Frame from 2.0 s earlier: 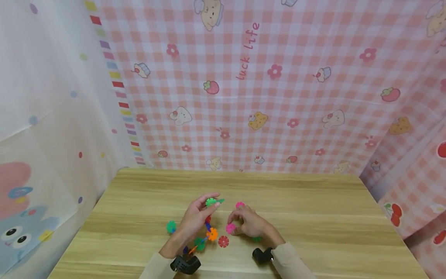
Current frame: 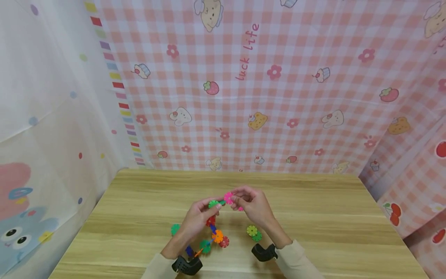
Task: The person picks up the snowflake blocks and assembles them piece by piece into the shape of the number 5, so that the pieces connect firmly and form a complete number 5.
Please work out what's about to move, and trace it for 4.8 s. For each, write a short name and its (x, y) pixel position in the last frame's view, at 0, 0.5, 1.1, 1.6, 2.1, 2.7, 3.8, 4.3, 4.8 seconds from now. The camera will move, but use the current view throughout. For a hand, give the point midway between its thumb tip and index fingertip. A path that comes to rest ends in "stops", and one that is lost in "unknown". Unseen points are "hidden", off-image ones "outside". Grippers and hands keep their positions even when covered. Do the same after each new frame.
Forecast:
multicolored snowflake block chain: (218, 236) (218, 237) (219, 236) (218, 234) (218, 231) (215, 221) (213, 218) (215, 218) (218, 222)
pink snowflake block: (229, 198) (228, 199) (228, 200) (227, 200) (222, 195) (208, 185) (205, 184) (207, 184) (211, 187)
left hand: (221, 199) (221, 200) (221, 199) (222, 196) (218, 193) (206, 184) (204, 184) (206, 184) (210, 186)
right hand: (229, 193) (229, 194) (228, 196) (227, 194) (230, 193) (224, 225) (223, 238) stops

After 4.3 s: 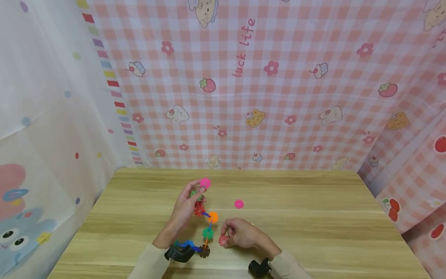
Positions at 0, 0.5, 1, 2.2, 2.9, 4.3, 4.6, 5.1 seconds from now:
multicolored snowflake block chain: (213, 217) (216, 221) (217, 222) (219, 224) (220, 224) (224, 231) stops
pink snowflake block: (205, 183) (209, 185) (212, 185) (215, 189) (217, 190) (218, 193) (218, 193) (212, 193)
red snowflake block: (224, 240) (224, 242) (226, 220) (225, 188) (225, 191) (224, 194) (225, 195) (221, 194)
left hand: (204, 183) (208, 185) (210, 185) (212, 184) (215, 186) stops
right hand: (222, 236) (224, 236) (227, 216) (226, 182) (226, 185) (226, 187) (226, 187) (238, 189)

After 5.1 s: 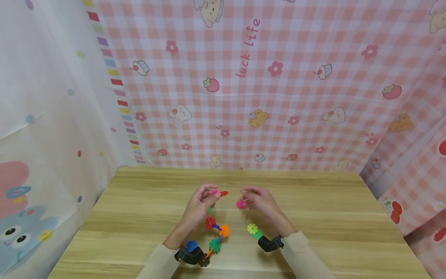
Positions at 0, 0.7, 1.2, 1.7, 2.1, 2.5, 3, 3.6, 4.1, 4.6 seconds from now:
multicolored snowflake block chain: (224, 231) (223, 232) (223, 234) (224, 235) (224, 236) (226, 237) (227, 239) (228, 241) (227, 241) (228, 245)
pink snowflake block: (215, 193) (213, 194) (212, 195) (213, 195) (215, 196) (218, 196) (221, 198) (222, 200) stops
red snowflake block: (224, 194) (222, 193) (221, 194) (222, 194) (224, 195) (227, 196) (230, 197) (231, 200) stops
left hand: (218, 189) (221, 192) (221, 192) (222, 192) (224, 193) (227, 193) (229, 195) (230, 198) (229, 199) (230, 202)
right hand: (240, 189) (239, 200) (240, 202) (245, 200) (247, 198) (241, 192) (239, 192) (238, 194) stops

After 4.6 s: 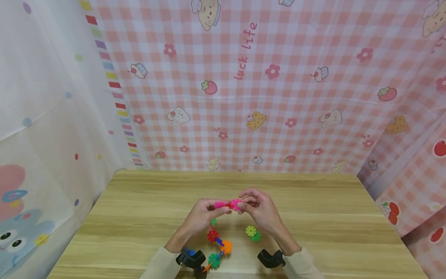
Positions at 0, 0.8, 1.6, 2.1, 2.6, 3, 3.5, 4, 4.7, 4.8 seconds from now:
multicolored snowflake block chain: (226, 247) (227, 246) (227, 238) (227, 230) (226, 229) (226, 229) (226, 229) (226, 227) (228, 229) (228, 230)
pink snowflake block: (220, 205) (219, 204) (210, 198) (203, 196) (201, 195) (200, 195) (205, 201) stops
pink snowflake block: (236, 205) (234, 203) (225, 193) (218, 189) (214, 188) (213, 188) (213, 188) (212, 187) (216, 189) (216, 190)
yellow-green snowflake block: (251, 231) (251, 231) (251, 231) (251, 231) (250, 230) (250, 230) (252, 227) (238, 208) (227, 193) (227, 192)
left hand: (229, 204) (228, 201) (223, 192) (217, 188) (213, 186) (212, 186) (211, 185) (211, 184) (213, 185) (214, 185)
right hand: (238, 198) (235, 194) (240, 196) (247, 214) (247, 225) (248, 227) (249, 222) (238, 204) (230, 187) (229, 186)

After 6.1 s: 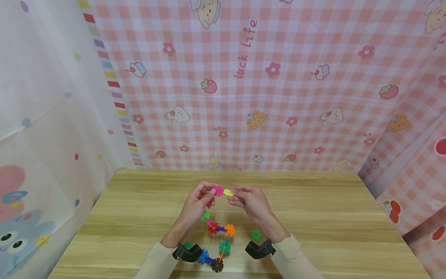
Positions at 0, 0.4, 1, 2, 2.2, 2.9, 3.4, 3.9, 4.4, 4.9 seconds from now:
pink snowflake block: (218, 191) (219, 191) (220, 192) (219, 190) (217, 190) (209, 188) (208, 189) (208, 188) (210, 188) (213, 189)
yellow-green snowflake block: (229, 192) (229, 193) (228, 194) (227, 193) (225, 191) (217, 188) (217, 190) (217, 189) (220, 188) (223, 189)
green snowflake block: (256, 235) (256, 235) (256, 235) (256, 235) (256, 235) (256, 235) (256, 234) (257, 231) (254, 224) (243, 200)
right hand: (230, 187) (231, 187) (231, 188) (229, 187) (231, 189) (249, 219) (252, 229) (253, 227) (254, 216) (242, 195)

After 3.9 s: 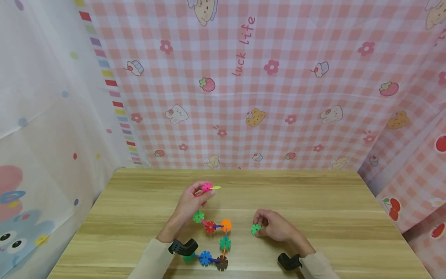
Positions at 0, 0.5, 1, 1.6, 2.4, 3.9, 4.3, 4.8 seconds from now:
multicolored snowflake block chain: (226, 225) (228, 226) (230, 228) (232, 231) (232, 233) stops
pink snowflake block: (207, 187) (209, 187) (212, 188) (217, 190) stops
yellow-green snowflake block: (216, 188) (219, 187) (222, 188) (226, 192) stops
green snowflake block: (256, 229) (253, 222) (241, 199) (234, 193) stops
left hand: (213, 186) (214, 185) (217, 185) (222, 188) stops
right hand: (252, 226) (253, 215) (241, 194) (236, 188) stops

